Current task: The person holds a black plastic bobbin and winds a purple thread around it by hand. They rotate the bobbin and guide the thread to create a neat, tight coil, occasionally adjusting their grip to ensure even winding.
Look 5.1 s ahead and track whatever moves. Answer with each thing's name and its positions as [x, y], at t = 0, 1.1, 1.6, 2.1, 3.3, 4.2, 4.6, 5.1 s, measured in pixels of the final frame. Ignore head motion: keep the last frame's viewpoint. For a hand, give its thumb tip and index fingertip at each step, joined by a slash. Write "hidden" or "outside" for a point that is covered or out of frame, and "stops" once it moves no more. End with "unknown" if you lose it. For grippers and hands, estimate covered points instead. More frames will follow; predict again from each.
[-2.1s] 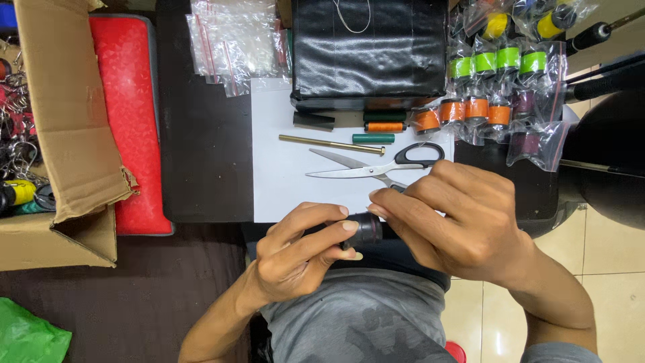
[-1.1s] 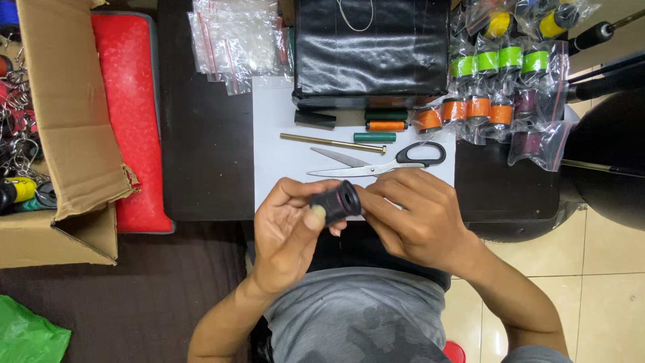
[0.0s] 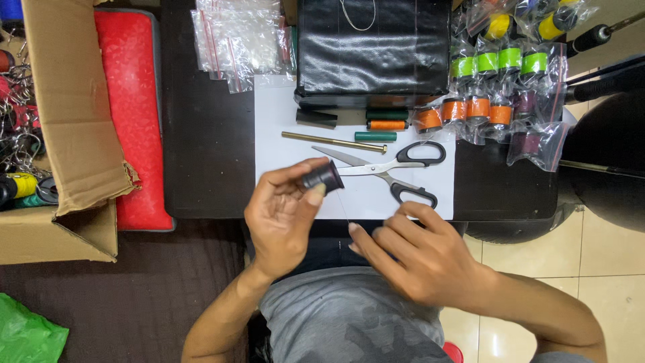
black plastic bobbin: [322, 178] [353, 243] [340, 201] [356, 232] [345, 221] [343, 238] [346, 234] [350, 250]
purple thread strand: [344, 209] [359, 205] [352, 227] [371, 214] [364, 244] [360, 255] [358, 260] [360, 239]
left hand: [318, 192]/[309, 172] [342, 265]/[341, 232] [332, 217]/[327, 192] [342, 252]/[345, 220] [329, 239]/[332, 212] [333, 258]/[330, 228] [335, 254]/[334, 227] [330, 274]/[341, 239]
right hand: [353, 243]/[357, 230] [359, 188]/[357, 186] [355, 254]/[361, 240] [378, 213]/[383, 201] [373, 267]/[378, 251] [352, 234]/[368, 233] [364, 282]/[370, 271] [365, 245]/[375, 246]

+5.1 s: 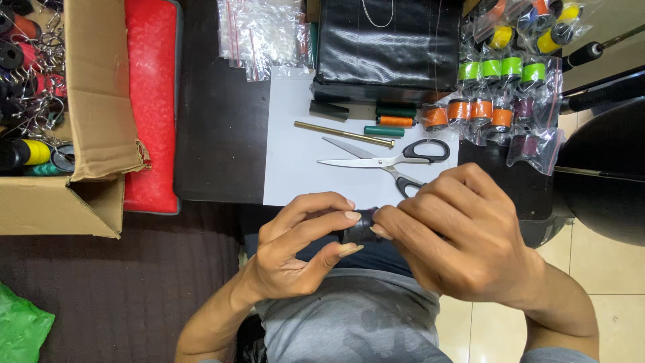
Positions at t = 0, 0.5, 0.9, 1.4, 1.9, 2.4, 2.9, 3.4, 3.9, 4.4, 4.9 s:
black plastic bobbin: [361, 226] [364, 233] [345, 196] [355, 209] [355, 219] [341, 202] [343, 199] [342, 200] [335, 191] [320, 167] [339, 174]
purple thread strand: [371, 216] [372, 200] [371, 207] [370, 218] [368, 201] [365, 203] [362, 205] [361, 205] [352, 188] [345, 175] [357, 206]
left hand: [341, 248]/[352, 216] [344, 257]/[351, 230] [332, 215]/[330, 188] [345, 229]/[343, 198] [345, 237]/[345, 203] [334, 217]/[330, 191] [341, 218]/[325, 194] [342, 220]/[328, 195] [330, 204]/[320, 183] [297, 165]/[307, 162] [333, 187]/[326, 164]
right hand: [379, 215]/[387, 219] [374, 183]/[374, 183] [348, 222]/[361, 221] [374, 227]/[385, 221] [375, 194]/[384, 194] [360, 200]/[361, 202] [373, 214]/[360, 203] [370, 210]/[364, 209] [353, 207]/[360, 205] [361, 196]/[358, 177] [372, 237]/[370, 224]

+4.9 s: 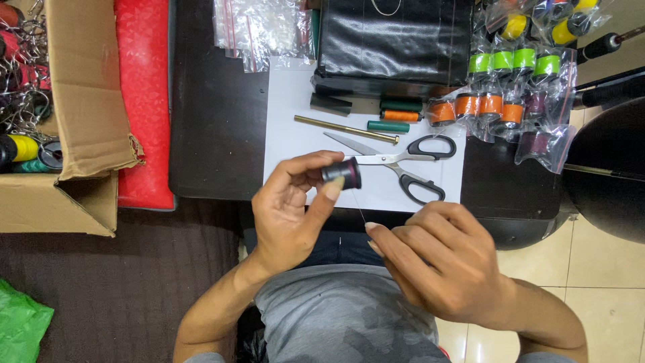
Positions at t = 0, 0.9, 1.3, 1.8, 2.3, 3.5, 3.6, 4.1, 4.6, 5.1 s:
black plastic bobbin: [342, 174] [374, 221] [369, 213] [369, 205] [374, 223] [368, 218] [368, 222] [373, 229] [354, 200] [364, 214]
purple thread strand: [360, 209] [386, 190] [384, 207] [381, 229] [392, 202] [386, 228] [387, 223] [384, 208] [383, 217] [383, 226]
left hand: [336, 187]/[328, 163] [358, 241]/[361, 210] [351, 236]/[351, 202] [352, 225]/[355, 200] [360, 241]/[361, 214] [352, 240]/[354, 212] [351, 244]/[357, 217] [356, 244]/[359, 224] [337, 222]/[336, 196] [350, 235]/[350, 209]
right hand: [376, 242]/[373, 228] [399, 175]/[393, 177] [377, 204]/[365, 194] [395, 247]/[394, 243] [407, 191]/[404, 191] [396, 241]/[403, 231] [396, 227]/[402, 220] [395, 196]/[394, 199] [359, 221]/[370, 225] [386, 236]/[394, 226]

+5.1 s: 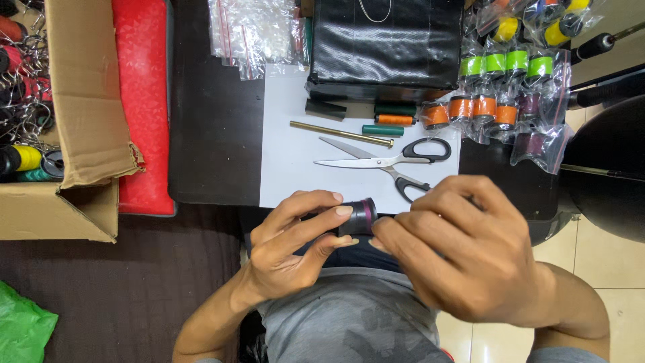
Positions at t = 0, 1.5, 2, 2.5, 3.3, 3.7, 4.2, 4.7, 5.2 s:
black plastic bobbin: [357, 217] [352, 211] [358, 227] [352, 204] [362, 226] [359, 225] [339, 202] [314, 170] [345, 183]
purple thread strand: [372, 228] [363, 234] [371, 216] [366, 228] [371, 201] [363, 200] [348, 189] [338, 182] [360, 214]
left hand: [343, 238]/[342, 212] [336, 232]/[336, 210] [346, 246]/[346, 222] [339, 227]/[336, 196] [344, 246]/[349, 221] [345, 249]/[343, 225] [328, 218]/[318, 194] [301, 182]/[295, 163] [340, 199]/[333, 177]
right hand: [374, 238]/[384, 228] [372, 255]/[379, 247] [375, 211]/[387, 215] [368, 248]/[385, 237] [379, 188]/[380, 192] [364, 187]/[366, 186] [362, 183]/[350, 178] [353, 201]/[344, 186] [374, 245]/[375, 238]

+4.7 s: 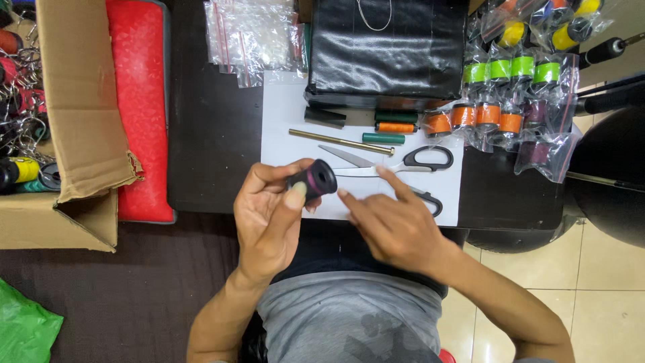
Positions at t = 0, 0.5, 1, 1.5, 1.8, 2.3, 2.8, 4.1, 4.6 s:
black plastic bobbin: [311, 182] [343, 195] [365, 241] [350, 231] [352, 219] [367, 254] [353, 236] [340, 205] [337, 205]
purple thread strand: [337, 192] [357, 229] [377, 211] [367, 231] [362, 242] [378, 236] hidden [363, 210] [360, 209]
left hand: [298, 194]/[292, 174] [337, 212]/[330, 189] [345, 258]/[354, 233] [337, 255]/[333, 226] [342, 240]/[339, 214] [346, 274]/[354, 252] [346, 260]/[337, 226] [333, 215]/[324, 202] [330, 213]/[321, 200]
right hand: [352, 211]/[342, 196] [371, 262]/[372, 254] [392, 190]/[385, 191] [375, 223]/[380, 230] [372, 266]/[369, 255] [386, 229]/[389, 226] [375, 211]/[362, 213] [371, 215]/[362, 216] [365, 212]/[360, 211]

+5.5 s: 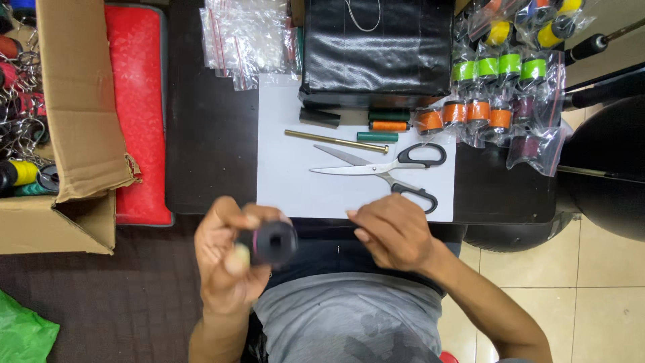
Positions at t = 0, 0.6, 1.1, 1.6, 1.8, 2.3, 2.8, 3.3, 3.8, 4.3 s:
black plastic bobbin: [268, 243] [321, 161] [355, 163] [404, 180] [424, 150] [446, 92] [473, 27] [464, 1] [465, 57] [466, 70]
purple thread strand: [324, 218] [354, 192] [373, 217] [441, 143] [451, 101] [451, 49] [452, 57] [453, 64] [498, 46] [491, 38]
left hand: [241, 256]/[248, 227] [311, 163]/[307, 152] [350, 179]/[344, 152] [386, 203]/[394, 179] [407, 177]/[414, 145] [411, 121]/[434, 91] [436, 79]/[453, 6] [429, 48]/outside [437, 92]/[456, 42] [430, 103]/[454, 54]
right hand: [359, 231]/[353, 216] [376, 222]/[370, 217] [387, 265]/[383, 249] [462, 120]/[463, 122] [462, 65]/[460, 73] [458, 9]/[454, 28] [460, 60]/[476, 87] [452, 90]/[453, 86] [508, 40]/[505, 61] [501, 20]/[500, 26]

